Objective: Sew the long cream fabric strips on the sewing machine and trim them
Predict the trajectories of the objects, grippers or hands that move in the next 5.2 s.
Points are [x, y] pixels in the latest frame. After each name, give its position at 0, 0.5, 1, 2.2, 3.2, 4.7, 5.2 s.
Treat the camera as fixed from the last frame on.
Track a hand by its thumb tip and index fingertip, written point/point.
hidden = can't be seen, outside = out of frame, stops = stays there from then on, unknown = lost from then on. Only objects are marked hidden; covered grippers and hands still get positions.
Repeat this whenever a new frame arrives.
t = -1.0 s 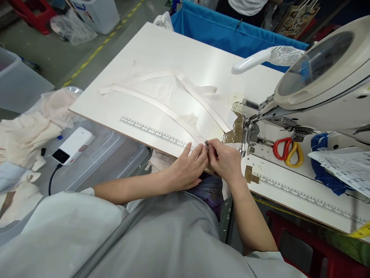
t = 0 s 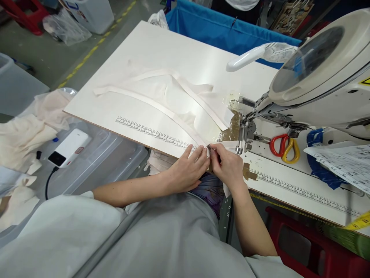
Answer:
small metal razor blade: [209, 147] [219, 155] [214, 154] [212, 151] [217, 159] [213, 153] [234, 167]
long cream fabric strip: [166, 112] [167, 112] [168, 112] [165, 110] [163, 107] stops
left hand: [200, 180]/[209, 158] [203, 183]/[212, 162] [203, 185]/[213, 163] [202, 184]/[212, 161] [206, 188]/[216, 167] [203, 185]/[214, 162] [203, 178]/[211, 156]
right hand: [213, 150]/[209, 148] [223, 159]/[220, 156] [219, 159]/[214, 157] [216, 154]/[212, 152] [222, 162]/[218, 160] [218, 157]/[214, 157] [237, 172]/[236, 166]

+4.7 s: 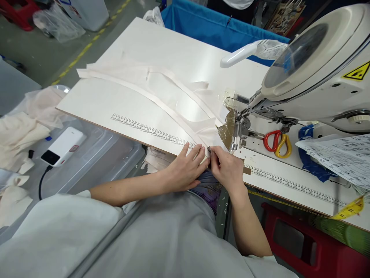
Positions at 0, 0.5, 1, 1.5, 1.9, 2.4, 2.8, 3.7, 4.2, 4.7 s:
small metal razor blade: [209, 149] [229, 161] [210, 147] [218, 155] [214, 151] [213, 151] [225, 157] [217, 158] [222, 163] [221, 163]
left hand: [200, 181]/[210, 158] [200, 174]/[207, 152] [201, 178]/[210, 154] [201, 177]/[211, 155] [203, 178]/[211, 156] [203, 180]/[212, 158] [204, 182]/[213, 159] [204, 184]/[216, 162] [206, 188]/[218, 165] [205, 188]/[218, 166]
right hand: [214, 153]/[210, 152] [231, 166]/[231, 160] [216, 150]/[211, 148] [222, 157]/[219, 157] [219, 156]/[215, 154] [217, 154]/[213, 153] [228, 161]/[225, 159] [222, 162]/[218, 162] [226, 167]/[222, 165] [225, 167]/[221, 165]

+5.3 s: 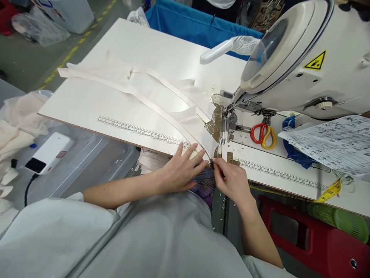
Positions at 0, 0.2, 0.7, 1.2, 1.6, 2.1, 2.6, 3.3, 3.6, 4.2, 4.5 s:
small metal razor blade: [212, 161] [215, 163] [211, 161] [252, 160] [282, 152] hidden hidden hidden hidden hidden hidden
long cream fabric strip: [146, 101] [145, 101] [144, 101] [143, 98] [144, 103] [143, 100] [156, 123] [150, 102] [141, 108] [82, 106] outside
sheer cream fabric panel: [192, 122] [191, 122] [192, 122] [192, 122] [192, 124] [191, 123] [195, 136] [181, 122] [176, 115] [182, 124] [177, 119]
sheer cream fabric piece: [113, 72] [113, 72] [113, 72] [113, 72] [113, 72] [113, 72] [113, 72] [113, 72] [113, 72] [111, 91] [81, 108]
left hand: [196, 183]/[208, 161] [196, 182]/[208, 162] [196, 181]/[208, 161] [201, 182]/[212, 164] [197, 181]/[208, 164] [198, 165]/[198, 163] [153, 116]/[155, 123] [132, 93]/[135, 95] [173, 121]/[174, 132] [8, 79]/[5, 95] outside
right hand: [216, 164]/[211, 164] [219, 165]/[215, 165] [216, 166]/[211, 163] [253, 163]/[250, 162] [278, 153]/[286, 149] [209, 171]/[203, 159] [228, 150]/[226, 156] [188, 126]/[185, 128] [175, 128]/[169, 124] [205, 118]/[200, 117] [180, 104]/[180, 110]

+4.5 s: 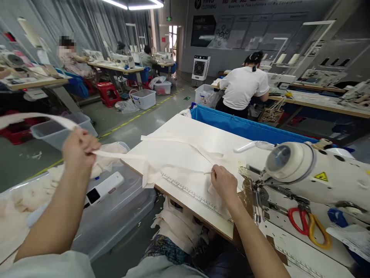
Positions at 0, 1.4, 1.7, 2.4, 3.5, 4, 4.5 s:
long cream fabric strip: [87, 143] [62, 178] [129, 189] [94, 194] [52, 194] [111, 231] outside
long cream fabric strip: [184, 141] [184, 141] [184, 141] [181, 142] [115, 159] [151, 197] [207, 258]
sheer cream fabric panel: [211, 183] [204, 174] [205, 172] [211, 174] [209, 180] [205, 175] [209, 178]
sheer cream fabric piece: [159, 166] [176, 153] [200, 151] [204, 156] [200, 154] [195, 156] [191, 150]
left hand: [93, 132]/[93, 137] [41, 159]/[48, 166] [129, 193]/[128, 188] [94, 192]/[106, 187] [56, 174]/[60, 173] unknown
right hand: [216, 171]/[214, 175] [197, 146]/[197, 152] [212, 136]/[213, 145] [193, 140]/[201, 142] [216, 133]/[215, 142] [193, 144]/[196, 147] outside/[199, 243]

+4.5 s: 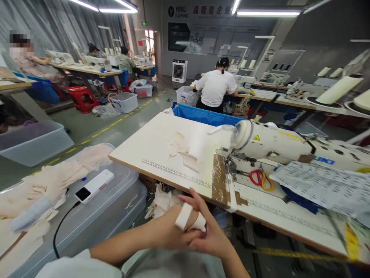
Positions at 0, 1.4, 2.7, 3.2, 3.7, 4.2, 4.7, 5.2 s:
sheer cream fabric panel: [191, 160] [191, 160] [189, 159] [177, 130] [191, 119] [210, 194] [228, 196] [225, 226]
wooden-handled awl: hidden hidden hidden hidden hidden [237, 174] [259, 194] [259, 216]
left hand: [203, 235]/[192, 240] [230, 242]/[220, 239] [183, 147]/[185, 145] [177, 105]/[174, 109] [204, 101]/[205, 102] [222, 175]/[219, 177] [214, 219]/[211, 212] [247, 214]/[237, 229]

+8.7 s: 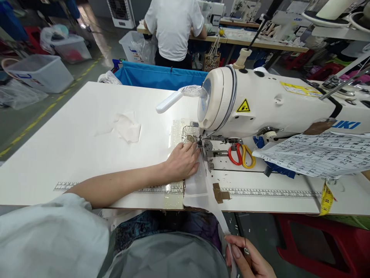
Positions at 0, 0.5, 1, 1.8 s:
sheer cream fabric panel: [199, 181] [198, 181] [203, 177] [207, 177]
left hand: [200, 162]/[199, 148] [199, 170]/[200, 160] stops

